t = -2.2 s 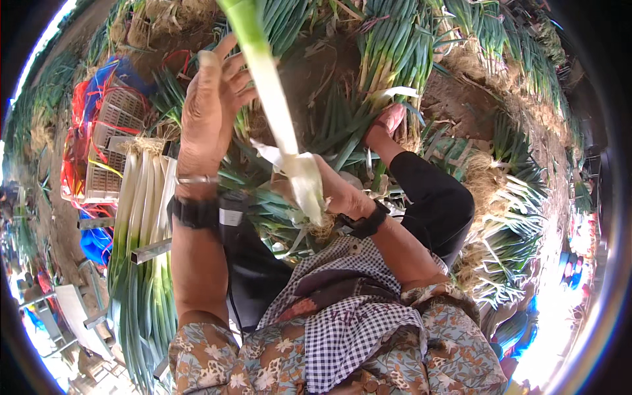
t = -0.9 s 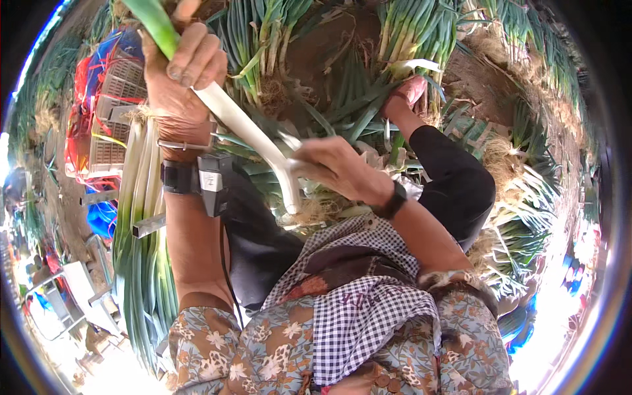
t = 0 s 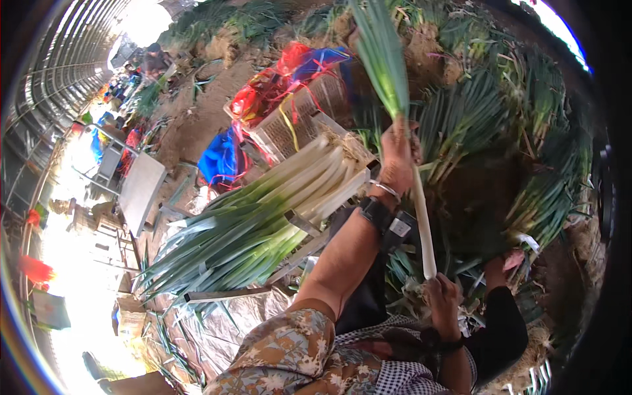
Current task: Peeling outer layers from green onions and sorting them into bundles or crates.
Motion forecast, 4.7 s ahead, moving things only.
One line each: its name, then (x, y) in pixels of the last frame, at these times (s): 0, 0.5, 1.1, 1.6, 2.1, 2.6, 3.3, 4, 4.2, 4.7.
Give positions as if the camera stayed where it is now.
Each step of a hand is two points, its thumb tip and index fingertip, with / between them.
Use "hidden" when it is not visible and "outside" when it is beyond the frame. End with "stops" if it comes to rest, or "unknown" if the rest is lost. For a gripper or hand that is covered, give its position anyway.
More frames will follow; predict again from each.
green onion with slender bent stalk: (405, 133) (402, 154) (396, 189) (249, 186) (277, 185) hidden hidden hidden hidden hidden
green onion with long white stalk: hidden hidden hidden hidden hidden (448, 154) (455, 143) (498, 203) (502, 206) (482, 211)
left hand: (398, 114)/(415, 129) (401, 132)/(404, 146) (387, 233)/(404, 209) (240, 189)/(241, 174) (269, 188)/(264, 180) (257, 200)/(262, 189) (248, 199)/(248, 193) (366, 129)/(374, 129) (469, 157)/(465, 159) (490, 164)/(486, 162)
right hand: (427, 284)/(427, 290) (492, 330)/(499, 318) (442, 265)/(449, 255) (437, 250)/(440, 233) (423, 276)/(424, 264) (420, 225)/(420, 226) (433, 197)/(434, 189) (457, 274)/(456, 272) (446, 300)/(450, 296) (480, 237)/(472, 227)

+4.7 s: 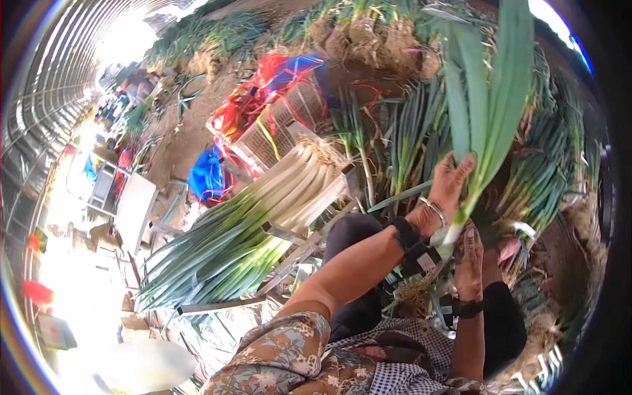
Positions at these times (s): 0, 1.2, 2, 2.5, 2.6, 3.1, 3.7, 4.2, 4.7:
green onion with long white stalk: (468, 204) (444, 182) (430, 122) (423, 167) (432, 177) (399, 141) (412, 104) (418, 124) (472, 201)
left hand: (471, 155)/(468, 153) (425, 128)/(433, 133) (446, 116)/(440, 112) (440, 130)/(443, 131) (444, 122)/(445, 131) (404, 94)/(407, 98) (373, 91)/(415, 92) (413, 119)/(423, 111) (422, 119)/(430, 134)
right hand: (470, 232)/(461, 221) (415, 280)/(417, 279) (418, 219)/(420, 214) (424, 230)/(420, 221) (426, 243)/(424, 237) (430, 330)/(432, 321) (403, 235)/(417, 216) (419, 219)/(421, 207) (451, 253)/(450, 256)

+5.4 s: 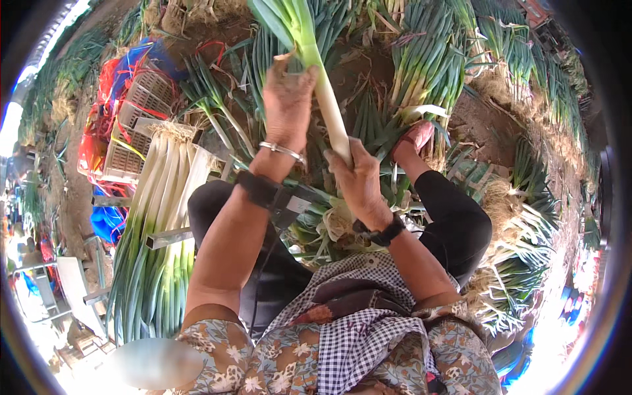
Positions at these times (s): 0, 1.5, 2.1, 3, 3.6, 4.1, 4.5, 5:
green onion with long white stalk: (315, 67) (176, 97) (143, 102) (175, 237) (168, 238) (170, 225) (170, 225) hidden
left hand: (318, 69)/(305, 63) (128, 63)/(166, 58) (69, 98)/(91, 81) (177, 268)/(175, 259) (181, 302)/(150, 275) (143, 364)/(139, 364) (95, 311)/(94, 306) (157, 108)/(176, 119)
right hand: (330, 154)/(334, 145) (349, 219)/(345, 210) (265, 146)/(254, 131) (205, 170)/(198, 169) (204, 176)/(194, 174) (206, 174)/(196, 173) (193, 184)/(186, 181) (298, 144)/(293, 150)

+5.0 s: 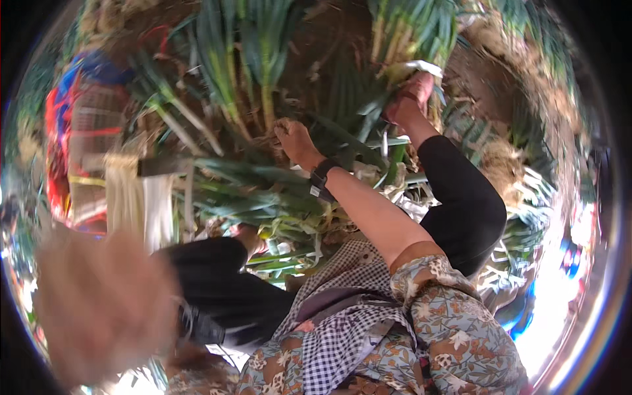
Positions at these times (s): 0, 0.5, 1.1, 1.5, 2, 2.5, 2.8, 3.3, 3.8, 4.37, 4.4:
thick green onion with broad leaves: (267, 87) (273, 89) (300, 131) (301, 162) (232, 129) (203, 102) (169, 10) (248, 125) (285, 134) (235, 108) (240, 107)
left hand: (56, 302)/(78, 293) (57, 277)/(96, 297) (191, 116)/(216, 118) (274, 90)/(274, 88) (208, 79)/(208, 75) (207, 86)/(211, 76) (204, 95)/(213, 91) (219, 78)/(230, 48) (261, 79)/(272, 58) (167, 63)/(226, 34) (174, 65)/(228, 36)
right hand: (276, 128)/(271, 135) (270, 143)/(279, 144) (292, 185)/(289, 192) (309, 248)/(304, 231) unknown

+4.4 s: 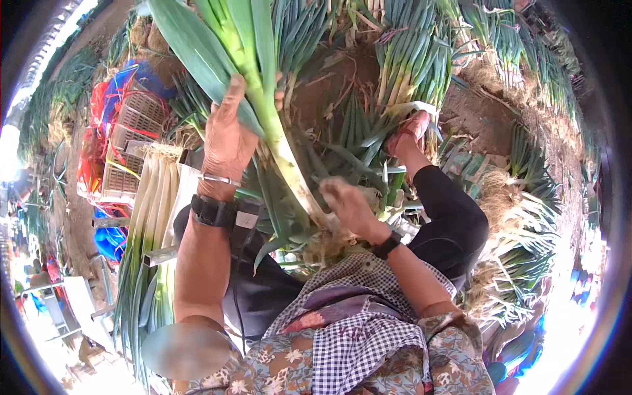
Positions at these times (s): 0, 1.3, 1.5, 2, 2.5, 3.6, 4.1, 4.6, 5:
thick green onion with broad leaves: (264, 109) (284, 65) (297, 45) (257, 86) (234, 41) (242, 108) (248, 110) (198, 118) (162, 125)
left hand: (232, 75)/(259, 68) (299, 95)/(284, 98) (316, 138)/(310, 136) (265, 73)/(269, 78) (258, 89)/(279, 72) (212, 85)/(257, 110) (210, 83)/(258, 98) (144, 88)/(197, 105) (112, 112)/(149, 117)
right hand: (326, 203)/(326, 193) (306, 170)/(318, 163) (319, 153)/(330, 146) (304, 190)/(307, 176) (295, 171)/(291, 151) (267, 141)/(266, 154) (297, 128)/(295, 135) (319, 183)/(301, 187) (313, 199)/(305, 211)

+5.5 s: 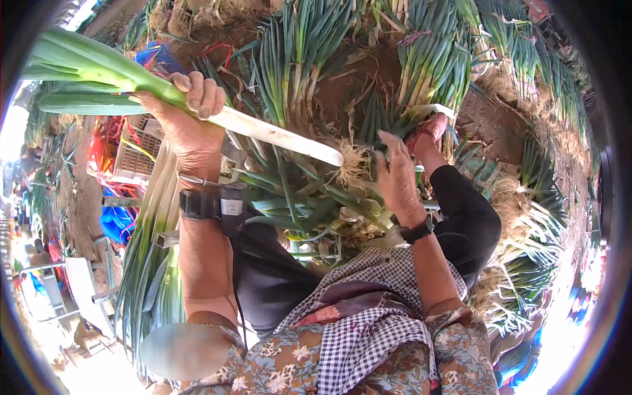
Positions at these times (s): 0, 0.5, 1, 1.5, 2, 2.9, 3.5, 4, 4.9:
thick green onion with broad leaves: (193, 104) (229, 116) (212, 108) (233, 109) (235, 119) (184, 144) (549, 106) hidden hidden
left hand: (128, 103)/(185, 91) (189, 98)/(234, 105) (162, 83)/(214, 97) (180, 79)/(234, 101) (150, 93)/(207, 64) (163, 132)/(184, 117) (432, 158)/(426, 152) (367, 95)/(373, 98) (203, 90)/(222, 90)
right hand: (370, 161)/(375, 139) (313, 174)/(316, 167) (347, 173)/(338, 162) (294, 175)/(285, 165) (303, 206)/(306, 190) (283, 241)/(283, 228) (503, 177)/(500, 171) (509, 177)/(508, 173) (288, 167)/(293, 165)

